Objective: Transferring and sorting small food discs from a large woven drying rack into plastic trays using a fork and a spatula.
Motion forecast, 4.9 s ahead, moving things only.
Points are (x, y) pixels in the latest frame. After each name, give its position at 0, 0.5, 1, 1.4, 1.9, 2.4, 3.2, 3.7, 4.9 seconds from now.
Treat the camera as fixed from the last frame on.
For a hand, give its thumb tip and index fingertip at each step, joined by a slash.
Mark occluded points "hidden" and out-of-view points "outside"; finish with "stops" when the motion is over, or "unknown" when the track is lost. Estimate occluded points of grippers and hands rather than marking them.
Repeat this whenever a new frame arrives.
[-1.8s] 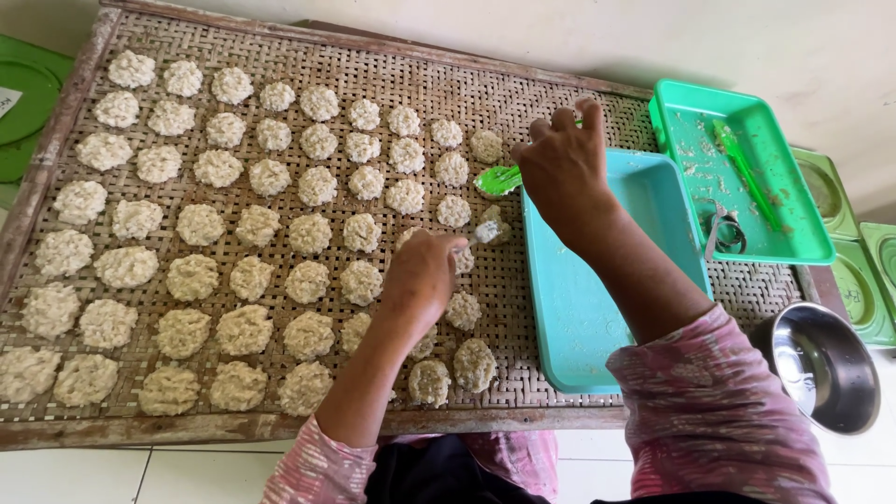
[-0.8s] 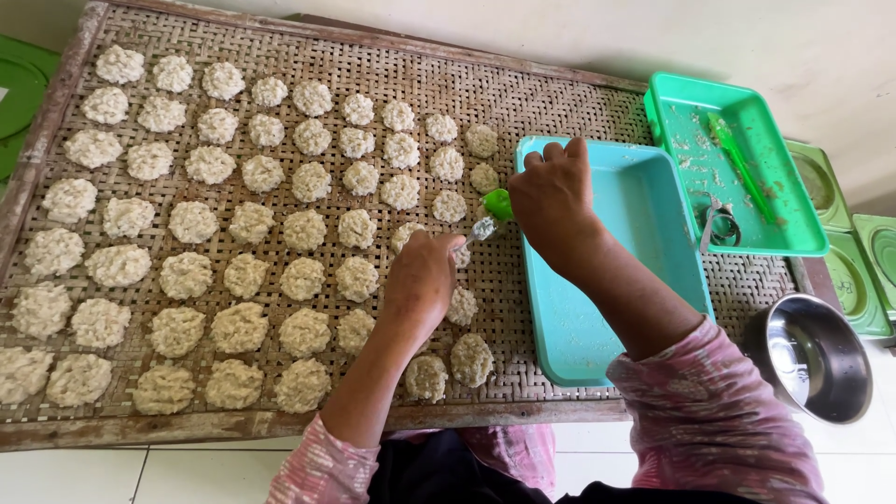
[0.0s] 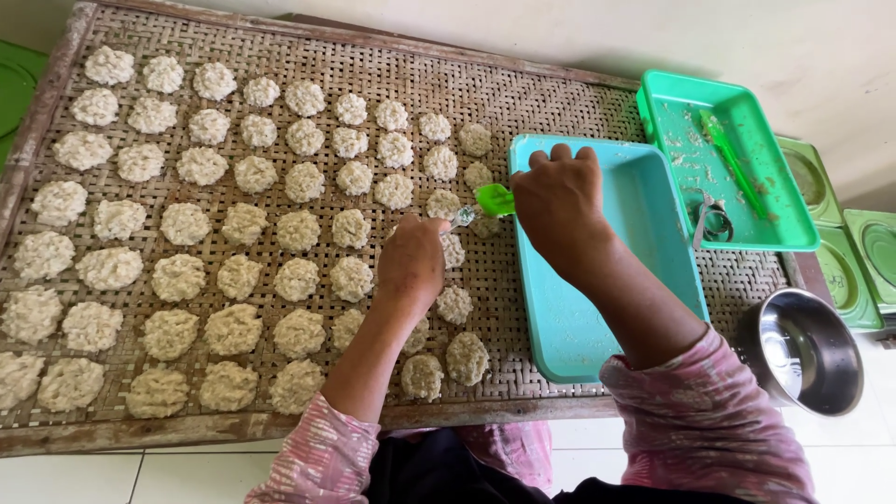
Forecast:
metal fork: (456, 221) (458, 230) (527, 276) (536, 292) (517, 282) (469, 261) (464, 219) (466, 226) (460, 225)
green plastic spatula: (504, 200) (515, 213) (708, 290) (693, 312) (661, 287) (582, 246) (513, 208) (518, 200) (513, 207)
left hand: (429, 243)/(445, 223) (428, 252)/(445, 236) (492, 302)/(507, 279) (502, 317)/(517, 289) (480, 306)/(496, 280) (438, 295)/(452, 268) (439, 239)/(453, 219) (437, 247)/(453, 229) (434, 247)/(448, 229)
right hand: (551, 203)/(537, 193) (560, 212)/(545, 203) (748, 312)/(747, 288) (735, 335)/(728, 318) (700, 297)/(690, 287) (615, 252)/(610, 243) (562, 210)/(540, 199) (568, 203)/(545, 188) (564, 226)/(542, 206)

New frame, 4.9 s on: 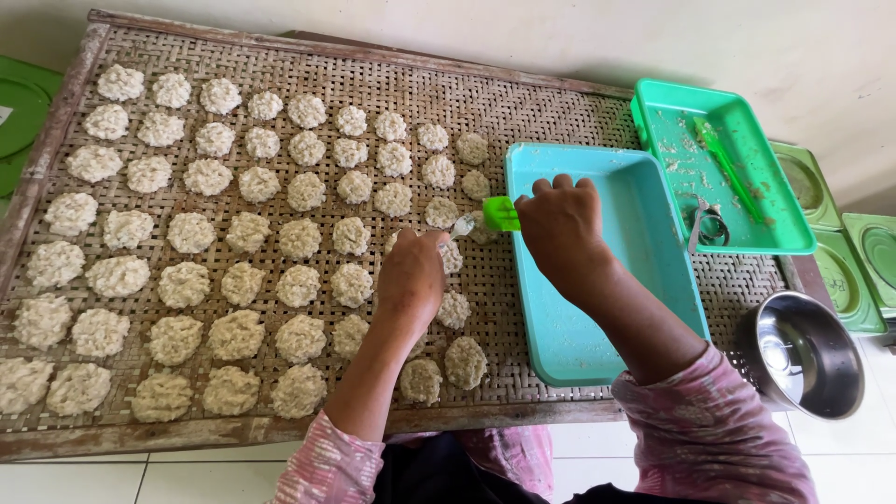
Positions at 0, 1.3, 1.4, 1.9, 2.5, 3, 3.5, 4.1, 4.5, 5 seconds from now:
metal fork: (456, 231) (458, 236) (457, 233) (469, 234) (555, 298) (572, 285) (565, 290) (545, 301) stops
green plastic spatula: (510, 213) (510, 210) (516, 211) (571, 189) (703, 359) (715, 381) (751, 357) (707, 351) (711, 355) (701, 349)
left hand: (430, 252)/(444, 235) (428, 257)/(442, 240) (428, 256)/(441, 238) (439, 262)/(450, 243) (524, 324)/(518, 321) (542, 309)/(537, 303) (534, 315)/(528, 308) (512, 332)/(507, 320) (512, 335)/(508, 323) (515, 338)/(511, 327)
right hand: (559, 231)/(538, 212) (558, 226)/(537, 208) (569, 226)/(547, 208) (610, 204)/(603, 190) (722, 401)/(724, 368) (727, 420)/(731, 395) (793, 389)/(788, 359) (741, 367)/(736, 359) (749, 374)/(739, 364) (740, 367)/(726, 347)

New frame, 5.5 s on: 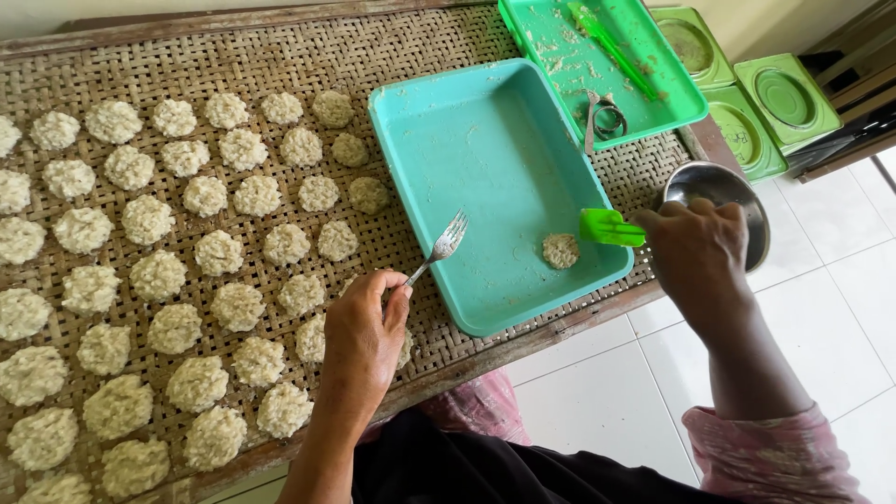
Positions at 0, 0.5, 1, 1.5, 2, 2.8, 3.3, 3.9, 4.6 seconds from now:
metal fork: (435, 253) (435, 255) (436, 257) (441, 260) (447, 265) (456, 259) (466, 257) (296, 243) (337, 259)
green plastic spatula: (619, 228) (609, 227) (608, 240) (591, 233) (613, 225) (619, 244) (602, 243) (501, 193) (389, 217)
small pale rice disc: (560, 251) (560, 251) (560, 251) (560, 251) (560, 251) (560, 251) (553, 249) (433, 203) (352, 237)
left hand: (408, 297)/(401, 287) (406, 300)/(399, 288) (406, 301)/(398, 291) (412, 303)/(405, 293) (418, 304)/(412, 299) (425, 291)/(419, 290) (435, 287)/(428, 282) (271, 292)/(274, 285) (312, 294)/(320, 267)
right hand: (657, 233)/(638, 219) (645, 225)/(634, 219) (655, 241)/(634, 235) (626, 234)/(616, 225) (640, 222)/(630, 214) (645, 239)/(641, 227) (623, 237)/(620, 237) (530, 203)/(517, 182) (419, 198)/(391, 199)

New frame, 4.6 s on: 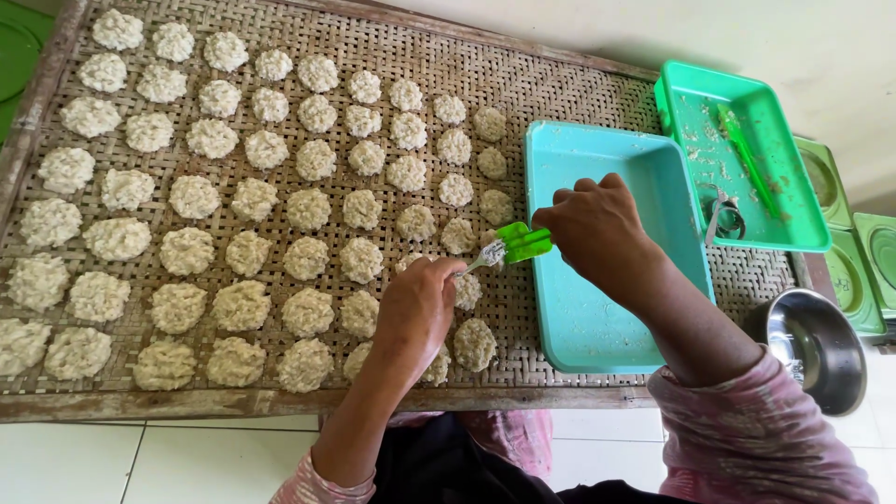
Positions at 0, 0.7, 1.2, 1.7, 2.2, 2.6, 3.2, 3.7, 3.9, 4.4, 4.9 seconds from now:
metal fork: (479, 260) (482, 258) (481, 253) (488, 248) (471, 241) (479, 265) (475, 254) (474, 261) (467, 265) (456, 255) (449, 255)
green plastic spatula: (531, 241) (527, 236) (527, 233) (527, 237) (545, 220) (523, 228) (536, 248) (533, 222) (529, 236) (522, 250) (520, 245)
left hand: (447, 282)/(460, 261) (446, 281)/(460, 265) (450, 277)/(464, 261) (456, 267)/(466, 253) (438, 264)/(449, 248) (444, 286)/(457, 272) (442, 278)/(453, 261) (435, 289)/(448, 272) (433, 291)/(447, 269) (420, 279)/(433, 261) (412, 282)/(425, 265)
right hand: (566, 235)/(538, 226) (576, 240)/(550, 228) (581, 240)/(554, 222) (571, 238)/(551, 224) (606, 232)/(576, 209) (575, 234)/(551, 220) (588, 259)/(565, 245) (593, 245)/(567, 225) (585, 254)/(560, 238) (580, 252)/(557, 251) (579, 240)/(557, 246)

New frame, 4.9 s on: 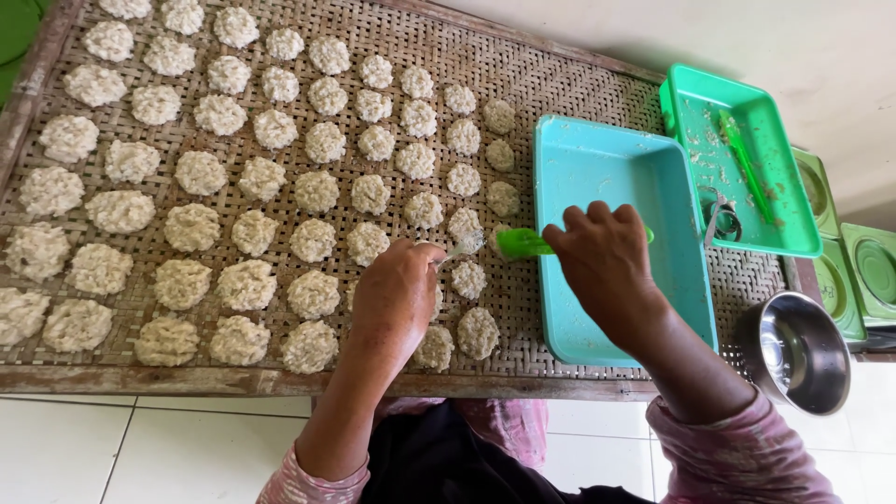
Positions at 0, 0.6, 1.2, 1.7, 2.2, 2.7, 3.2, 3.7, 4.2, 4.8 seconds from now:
metal fork: (461, 248) (458, 248) (465, 254) (473, 255) (486, 252) (491, 260) (483, 251) (480, 256) (497, 257) (538, 267)
green plastic spatula: (531, 242) (533, 210) (529, 216) (535, 235) (545, 240) (543, 240) (549, 235) (535, 229) (626, 219) (720, 331)
left hand: (423, 272)/(436, 257) (421, 273)/(434, 256) (432, 277)/(441, 263) (440, 273)/(451, 259) (451, 277)/(465, 257) (456, 282)/(470, 265) (445, 278)/(458, 257) (445, 279)/(460, 261) (464, 270)/(475, 258) (505, 285)/(514, 269)
right hand: (590, 241)/(568, 245) (593, 220)/(568, 212) (583, 229)/(559, 218) (586, 241)/(562, 232) (602, 252)/(575, 240) (596, 252)/(573, 241) (606, 250)/(582, 238) (589, 243)/(564, 230) (671, 232)/(666, 214) (759, 344)/(737, 318)

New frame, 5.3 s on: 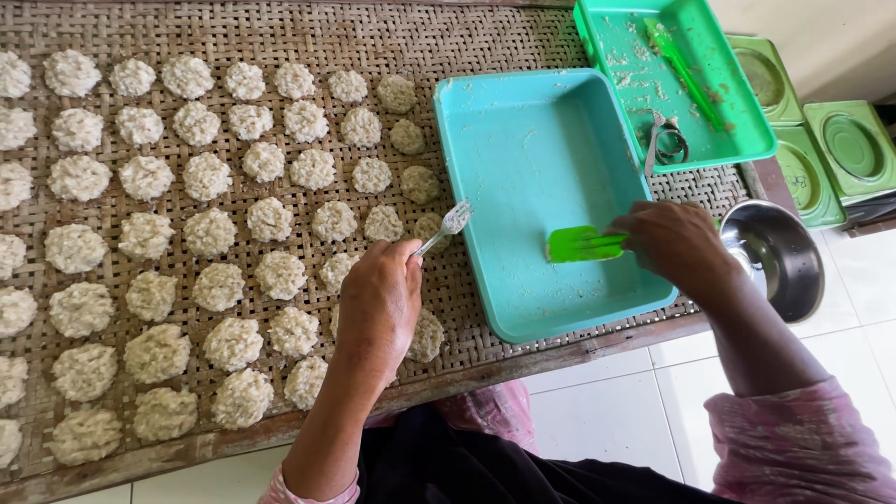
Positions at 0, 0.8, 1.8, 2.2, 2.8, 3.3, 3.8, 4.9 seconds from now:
metal fork: (442, 231) (456, 235) (431, 235) (378, 246) (409, 247) (408, 252) (410, 245) (532, 200)
green plastic spatula: (594, 244) (647, 267) (539, 271) (492, 218) (457, 214) (464, 210) (455, 214) (548, 202)
left hand: (414, 263)/(414, 247) (424, 271)/(426, 250) (397, 270)/(399, 251) (351, 281)/(355, 259) (380, 276)/(383, 259) (377, 282)/(383, 265) (382, 277)/(389, 260) (524, 246)/(544, 249)
right hand: (629, 242)/(611, 232) (680, 268)/(666, 255) (572, 272)/(556, 260) (531, 221)/(514, 209) (513, 222)/(488, 208) (525, 229)/(499, 207) (512, 229)/(495, 210) (578, 241)/(589, 225)

